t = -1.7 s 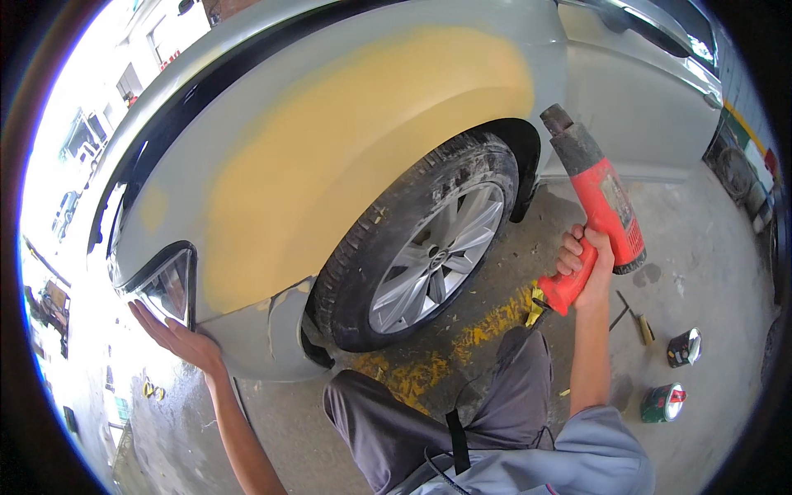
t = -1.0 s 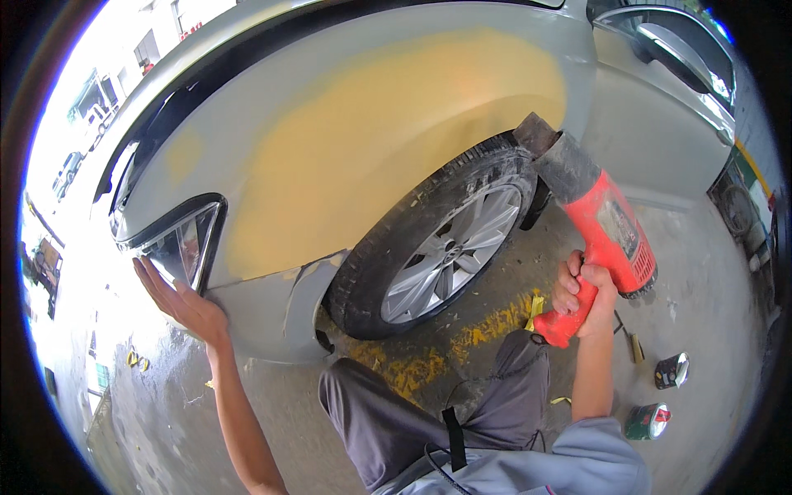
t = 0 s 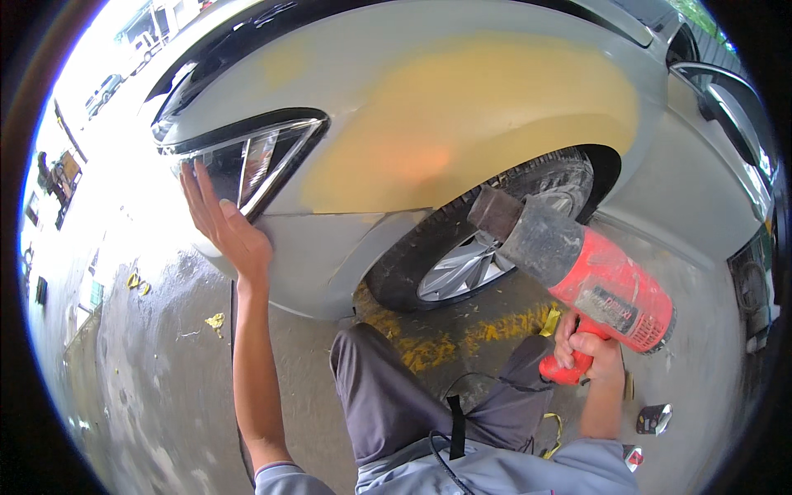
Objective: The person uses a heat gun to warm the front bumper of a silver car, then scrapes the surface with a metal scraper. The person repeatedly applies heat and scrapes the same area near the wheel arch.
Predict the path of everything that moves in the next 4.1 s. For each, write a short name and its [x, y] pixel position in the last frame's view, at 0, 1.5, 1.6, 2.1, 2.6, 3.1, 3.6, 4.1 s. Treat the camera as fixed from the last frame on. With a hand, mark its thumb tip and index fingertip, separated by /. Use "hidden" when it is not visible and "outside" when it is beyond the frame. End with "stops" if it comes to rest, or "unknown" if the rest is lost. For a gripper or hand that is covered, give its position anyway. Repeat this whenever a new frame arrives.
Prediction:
red heat gun: [592, 275] [668, 221] [670, 212] [683, 191] [693, 186] [694, 195] [695, 186] [678, 163]
right hand: [574, 342]/[569, 331] [652, 272]/[641, 273] [656, 263]/[644, 265] [669, 234]/[659, 238] [679, 219]/[671, 221] [682, 218]/[676, 222] [682, 215]/[675, 219] [671, 217]/[659, 219]

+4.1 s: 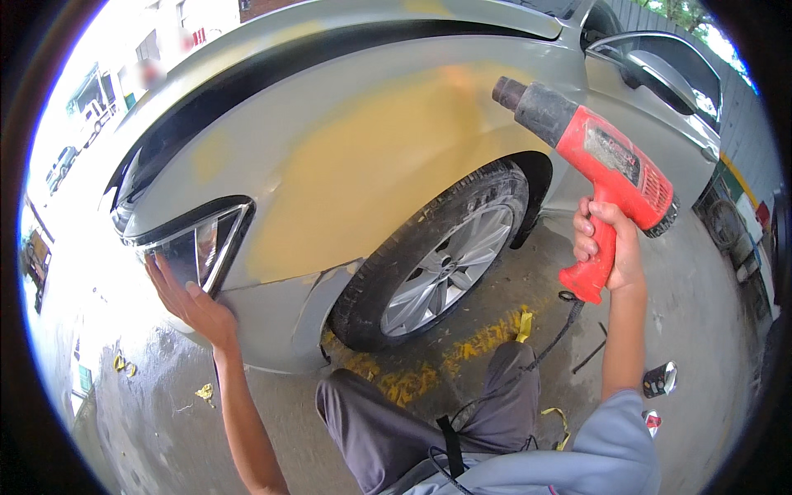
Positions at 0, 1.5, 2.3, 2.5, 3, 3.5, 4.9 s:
red heat gun: [594, 148] [463, 283] [583, 197] [592, 191] [612, 191] [615, 199] [526, 245]
right hand: [597, 204]/[587, 208] [481, 356]/[479, 341] [583, 252]/[572, 261] [591, 238]/[580, 248] [607, 218]/[598, 226] [611, 218]/[604, 223] [532, 317]/[524, 312]

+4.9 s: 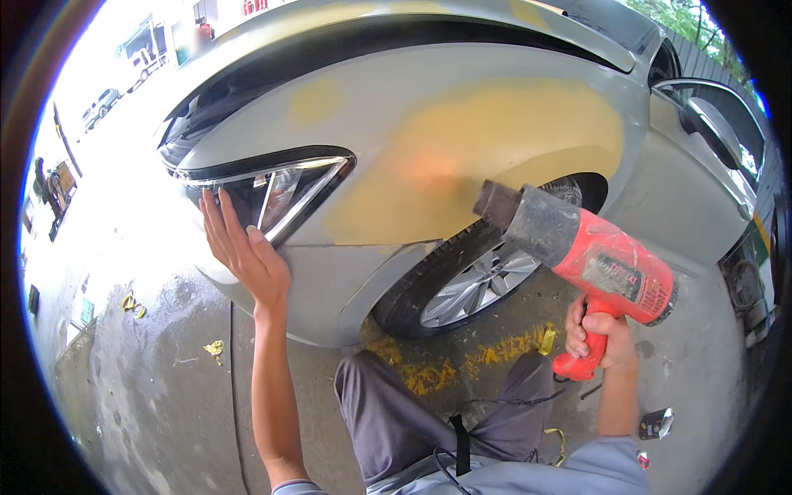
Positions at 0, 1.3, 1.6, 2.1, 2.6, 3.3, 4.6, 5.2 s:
red heat gun: [594, 256] [651, 248] [655, 247] [656, 247] [653, 260] [643, 268] [559, 311] [601, 287]
left hand: [251, 228]/[222, 192] [248, 228]/[216, 194] [247, 231]/[214, 193] [242, 229]/[208, 196] [239, 229]/[205, 196] [246, 230]/[212, 193] [247, 227]/[222, 192] [246, 227]/[219, 191]
right hand: [590, 323]/[580, 318] [641, 282]/[631, 288] [646, 276]/[636, 281] [646, 273]/[638, 277] [643, 278]/[637, 281] [632, 295]/[623, 300] [555, 364]/[547, 364] [593, 331]/[581, 335]

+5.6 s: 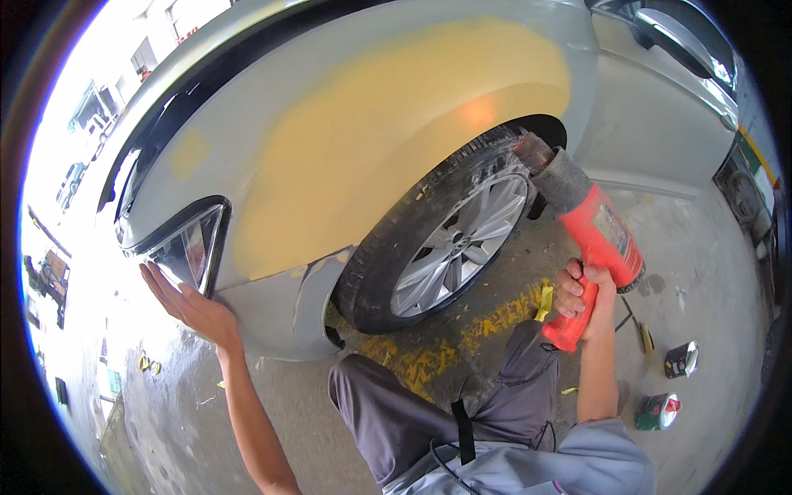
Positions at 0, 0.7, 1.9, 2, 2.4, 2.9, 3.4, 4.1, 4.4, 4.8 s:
red heat gun: [594, 224] [621, 215] [583, 222] [576, 230] [523, 273] [549, 243] [613, 197] [634, 189] [634, 181] [624, 169]
right hand: [590, 267]/[580, 276] [615, 238]/[610, 241] [575, 291]/[565, 287] [566, 304]/[557, 296] [529, 341]/[521, 328] [548, 321]/[542, 310] [604, 247]/[592, 252] [622, 212]/[615, 216] [622, 209]/[614, 214] [613, 214]/[602, 219]

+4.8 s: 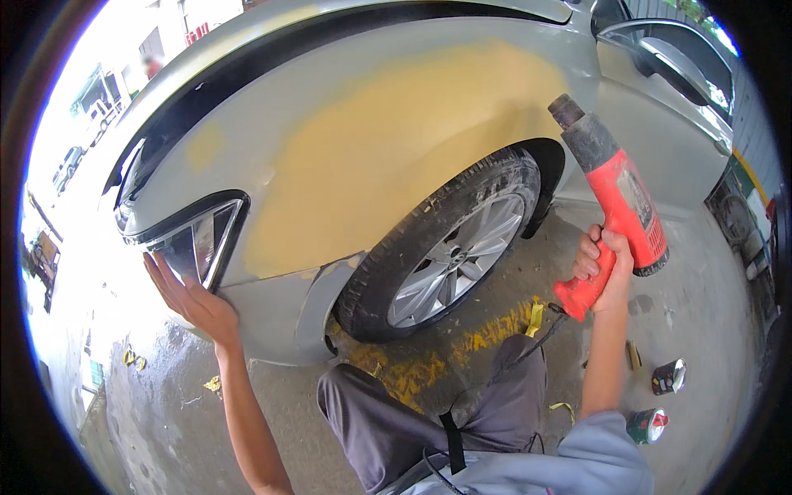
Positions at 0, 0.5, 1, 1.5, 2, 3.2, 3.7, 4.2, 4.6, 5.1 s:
red heat gun: [620, 192] [583, 194] [540, 224] [504, 249] [477, 294] [575, 181] [592, 161] [615, 159] [628, 157] [635, 168]
right hand: [608, 232]/[598, 237] [575, 266]/[563, 265] [535, 304]/[527, 292] [503, 331]/[501, 316] [484, 360]/[480, 341] [571, 258]/[559, 258] [589, 222]/[577, 227] [608, 207]/[597, 214] [621, 199]/[612, 205] [626, 198]/[619, 204]

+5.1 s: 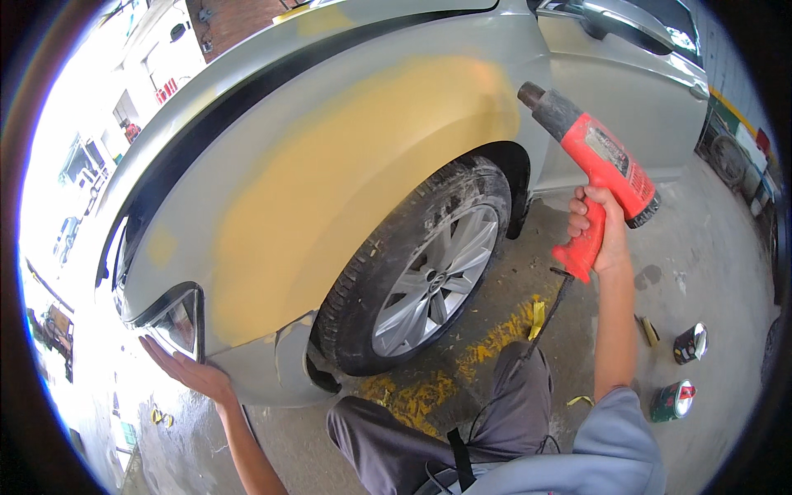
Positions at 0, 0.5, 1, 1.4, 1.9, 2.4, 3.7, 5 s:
red heat gun: [595, 151] [605, 179] [591, 191] [565, 207] [530, 237] [493, 280] [548, 256] [587, 229]
right hand: [591, 189]/[584, 197] [597, 205]/[592, 213] [588, 231]/[580, 239] [569, 265]/[559, 273] [537, 312]/[528, 310] [502, 361]/[496, 351] [547, 311]/[537, 315] [581, 255]/[573, 261]

